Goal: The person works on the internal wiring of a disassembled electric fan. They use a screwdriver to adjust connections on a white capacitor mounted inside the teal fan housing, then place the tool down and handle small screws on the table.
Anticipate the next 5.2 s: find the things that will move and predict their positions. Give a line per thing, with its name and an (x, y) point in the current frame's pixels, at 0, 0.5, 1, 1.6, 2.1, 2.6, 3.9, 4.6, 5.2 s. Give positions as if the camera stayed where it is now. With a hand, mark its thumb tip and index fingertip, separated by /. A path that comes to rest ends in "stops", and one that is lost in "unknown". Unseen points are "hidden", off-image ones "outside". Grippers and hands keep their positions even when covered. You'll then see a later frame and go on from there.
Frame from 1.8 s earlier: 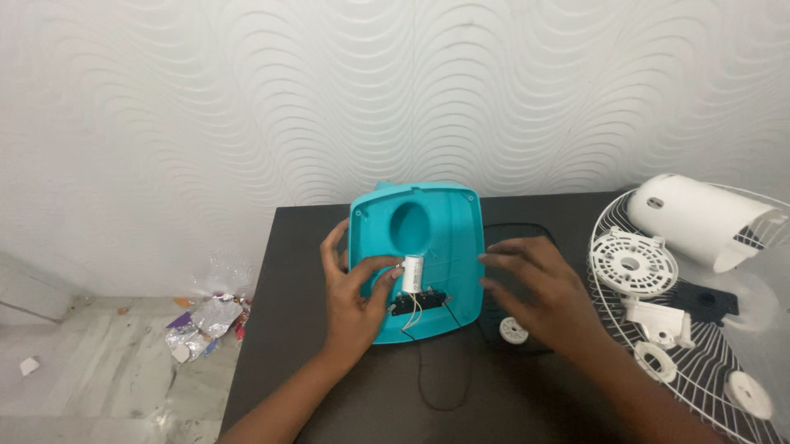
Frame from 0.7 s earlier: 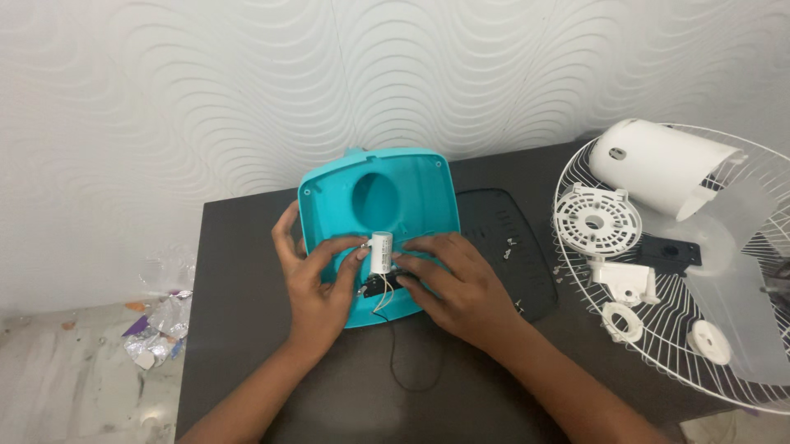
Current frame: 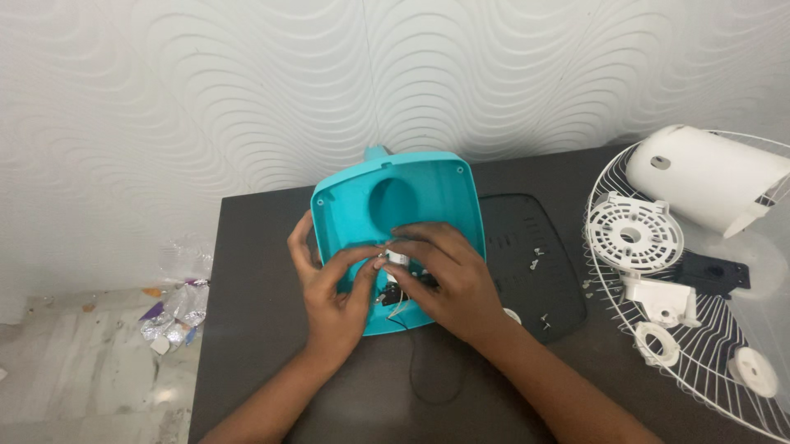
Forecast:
white cylindrical capacitor: (396, 260) (398, 263) (397, 257) (397, 257) (397, 254) (397, 250) stops
right hand: (388, 272)/(392, 246) (384, 292)/(392, 247) (387, 285)/(391, 258) (388, 283)/(390, 255) (389, 282)/(388, 254) (389, 284)/(385, 256) (397, 272)/(384, 252) (392, 279)/(389, 249) (392, 277)/(386, 252)

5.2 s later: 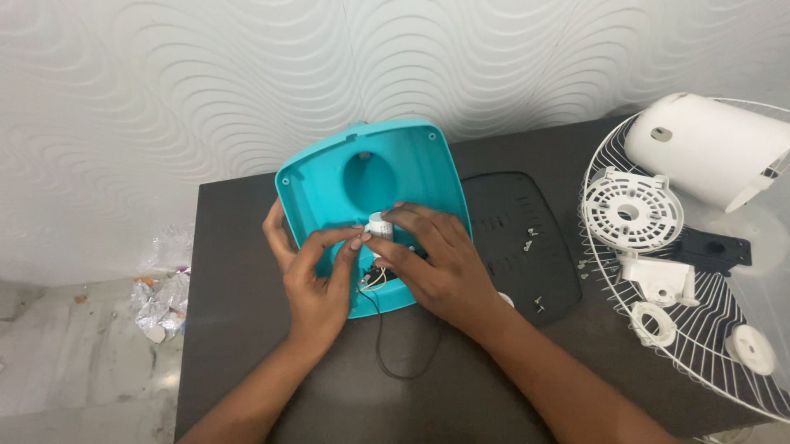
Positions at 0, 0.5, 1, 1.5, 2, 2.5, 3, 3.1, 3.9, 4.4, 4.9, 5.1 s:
teal fan base housing: (373, 216) (373, 215) (382, 215) (383, 221) (389, 230) (375, 241) (373, 252) stops
white cylindrical capacitor: (380, 233) (379, 230) (386, 235) (386, 240) (385, 248) (372, 260) (364, 280) (365, 279) (366, 269) stops
yellow-handled screwdriver: hidden hidden (346, 351) (369, 414) (360, 426) (430, 252) (391, 247) (389, 247) (379, 230) (381, 227) (390, 263) (393, 279)
left hand: (361, 242)/(360, 239) (362, 240)/(361, 235) (363, 241)/(365, 236) (364, 242)/(364, 238) (363, 244)/(364, 240) (353, 252)/(352, 248) (346, 268)/(346, 262) stops
right hand: (377, 266)/(368, 240) (377, 267)/(370, 238) (347, 367)/(317, 342) (342, 392)/(328, 372) (375, 424)/(365, 403) (429, 278)/(445, 270) (356, 310)/(358, 257) (358, 310)/(359, 255) (366, 297)/(361, 245) (367, 297)/(359, 246) (382, 282)/(385, 243) (382, 302)/(383, 266)

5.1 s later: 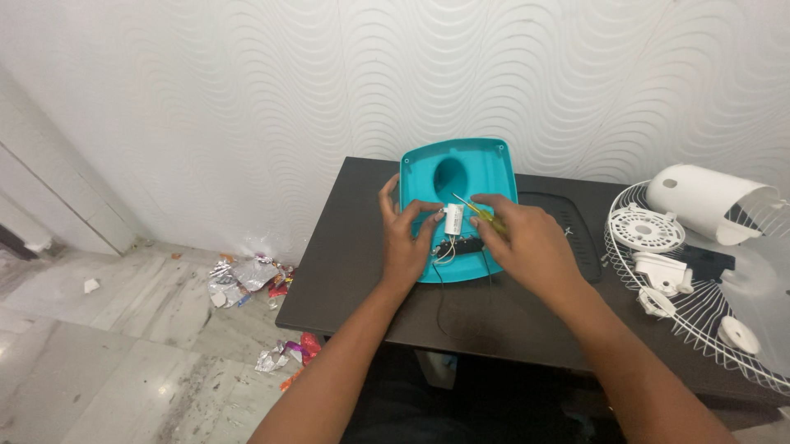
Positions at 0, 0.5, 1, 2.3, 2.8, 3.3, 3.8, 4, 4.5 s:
yellow-handled screwdriver: (480, 213) (473, 221) (455, 216) stops
right hand: (473, 222)/(475, 205) (462, 223)/(468, 215) (457, 224)/(455, 213) (456, 219)/(464, 216) (457, 215)/(463, 215) (459, 219)/(481, 225) (455, 217)/(484, 224) (457, 222)/(471, 207) (457, 224)/(471, 209)

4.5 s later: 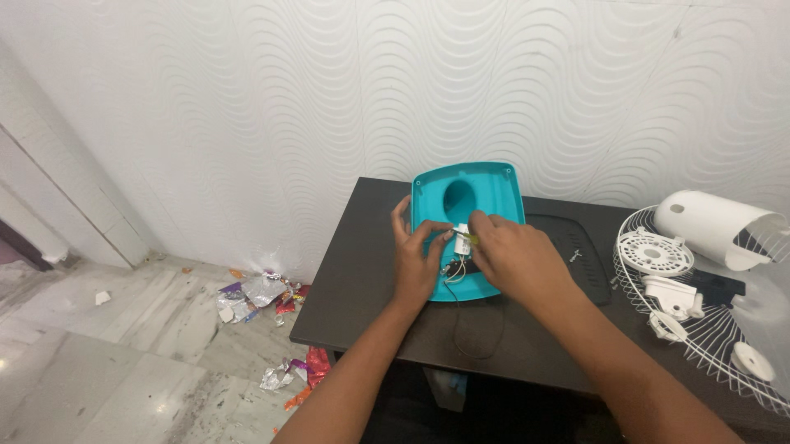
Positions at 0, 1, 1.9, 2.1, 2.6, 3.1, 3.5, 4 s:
right hand: (468, 246)/(482, 232) (465, 247)/(481, 235) (461, 250)/(478, 248) (459, 244)/(483, 252) (462, 245)/(491, 251) (470, 249)/(479, 238) (459, 239)/(482, 252) (481, 253)/(479, 246)

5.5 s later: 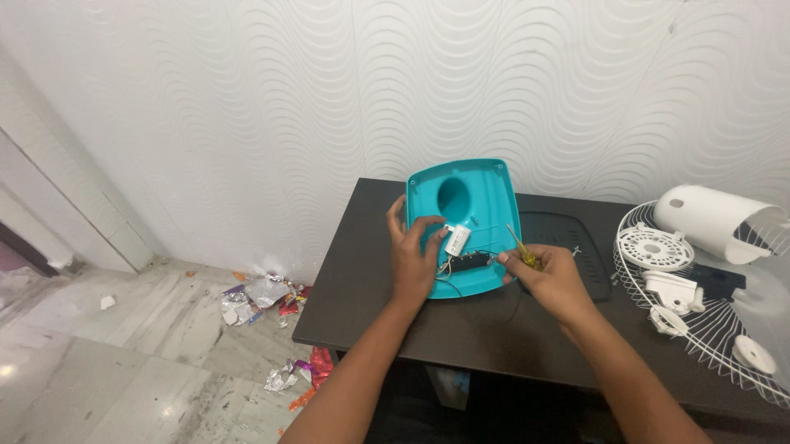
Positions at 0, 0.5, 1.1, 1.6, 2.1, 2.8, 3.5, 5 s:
yellow-handled screwdriver: (525, 253) (498, 259) (463, 329) (494, 251) (511, 204) (483, 177) (473, 217) (498, 244)
thin black wire: (476, 337) (477, 338) (470, 312) (486, 231) (489, 219) (472, 186) (466, 183) (481, 192)
left hand: (447, 229)/(442, 222) (447, 229)/(442, 222) (431, 234)/(442, 215) (425, 236)/(440, 213) (431, 254)/(447, 224) (437, 258)/(448, 214) (426, 223)/(431, 205) (463, 251)/(440, 229)
right hand: (501, 258)/(500, 266) (488, 268)/(502, 276) (462, 335)/(464, 323) (490, 243)/(497, 234) (489, 203)/(514, 216) (470, 189)/(479, 187) (471, 220)/(487, 205) (485, 245)/(490, 235)

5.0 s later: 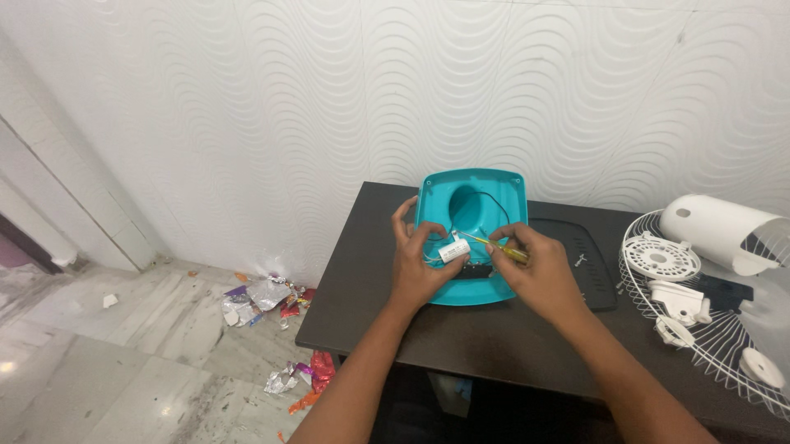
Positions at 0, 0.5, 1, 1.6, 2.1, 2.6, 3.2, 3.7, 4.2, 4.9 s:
yellow-handled screwdriver: (504, 249) (495, 247) (463, 240) (465, 237) (462, 238) hidden hidden (459, 239) stops
right hand: (491, 250)/(496, 240) (479, 245)/(486, 236) (463, 243)/(490, 255) (468, 246)/(489, 248) (470, 246)/(479, 234) (467, 248)/(475, 242) (475, 247)/(476, 241) (473, 255)/(483, 255) (475, 252)/(478, 247) (476, 251)/(482, 234)

